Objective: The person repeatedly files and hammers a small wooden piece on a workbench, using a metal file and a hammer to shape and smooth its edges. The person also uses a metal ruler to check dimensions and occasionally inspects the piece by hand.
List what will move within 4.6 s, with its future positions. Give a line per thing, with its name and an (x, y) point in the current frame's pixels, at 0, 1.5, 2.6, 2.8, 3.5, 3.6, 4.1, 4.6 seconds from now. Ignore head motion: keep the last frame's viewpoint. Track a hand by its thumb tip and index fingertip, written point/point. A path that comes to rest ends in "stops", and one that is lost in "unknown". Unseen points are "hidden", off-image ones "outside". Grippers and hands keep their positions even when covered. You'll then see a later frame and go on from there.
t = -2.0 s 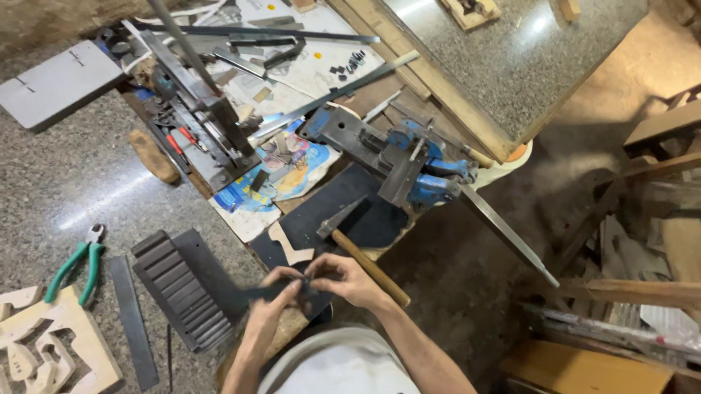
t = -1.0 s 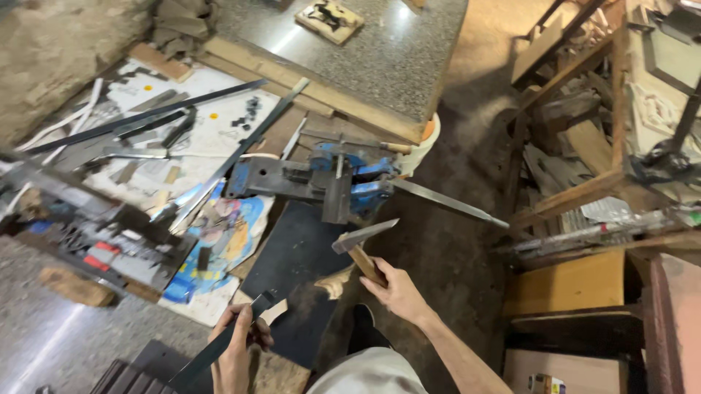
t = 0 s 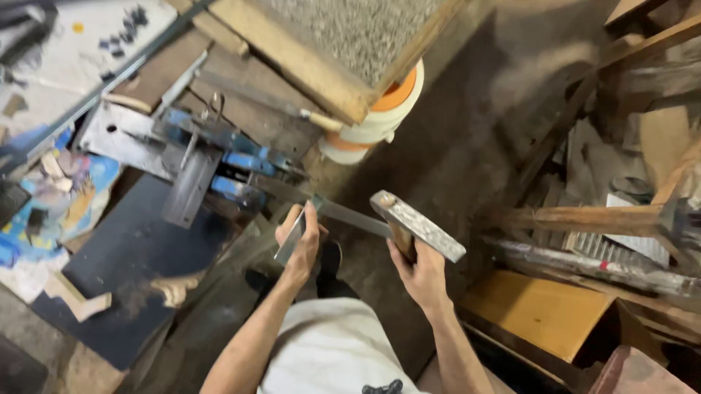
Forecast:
wooden-handled hammer: (406, 242) (360, 213) (189, 277) (114, 333) (63, 293) (57, 304) (80, 306) (80, 306)
flat steel strip: (297, 230) (314, 230) (113, 328) (63, 347) outside outside outside outside
angled pale wooden piece: (77, 301) (77, 301) (77, 301) (77, 301) (77, 301) (77, 301) (29, 290) outside
left hand: (310, 204)/(316, 221) (317, 206)/(334, 218) (163, 307)/(174, 300) (95, 340)/(116, 318) outside outside outside outside
right hand: (393, 245)/(406, 230) (361, 231)/(362, 202) (179, 316)/(187, 231) (106, 357)/(108, 281) (65, 301)/(61, 273) (52, 317)/(50, 293) outside/(10, 324) outside

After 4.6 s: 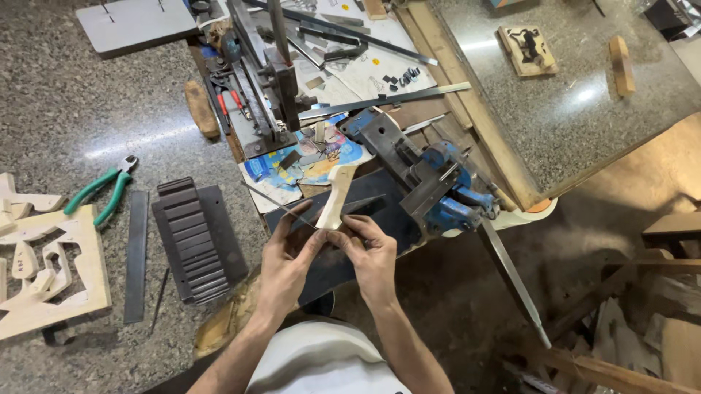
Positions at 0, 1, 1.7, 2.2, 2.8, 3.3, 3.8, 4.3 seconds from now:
flat steel strip: (285, 209) (320, 202) (335, 221) (276, 265) (176, 318) (163, 347) (198, 371) (210, 392)
angled pale wooden piece: (336, 199) (378, 200) (396, 207) (345, 239) (243, 289) (227, 302) (251, 326) (256, 321)
left hand: (321, 234)/(311, 204) (362, 231)/(345, 198) (382, 246)/(375, 221) (312, 255)/(346, 255) (214, 303)/(253, 306) (202, 327)/(233, 313) (230, 344)/(251, 322) (243, 356)/(253, 331)
right hand: (336, 232)/(338, 216) (370, 247)/(387, 217) (403, 250)/(423, 226) (363, 286)/(369, 269) (248, 347)/(239, 323) (233, 364)/(225, 340) (276, 354)/(263, 348) (281, 340)/(271, 333)

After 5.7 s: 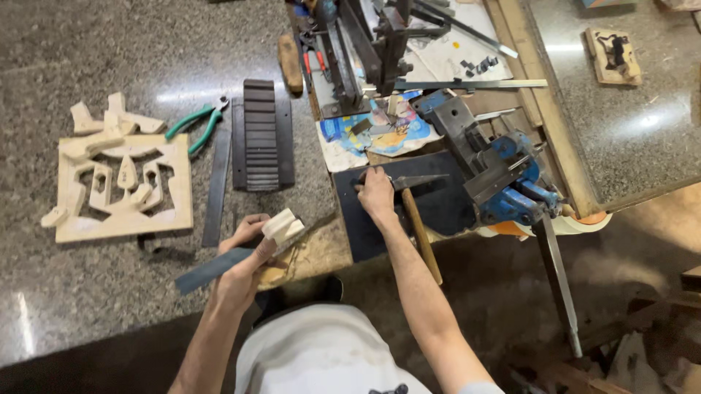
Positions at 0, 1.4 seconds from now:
flat steel strip: (221, 265) (327, 244)
angled pale wooden piece: (282, 230) (359, 228)
left hand: (270, 242)/(278, 229) (355, 234)/(349, 228)
right hand: (356, 188)/(362, 179) (364, 240)/(367, 229)

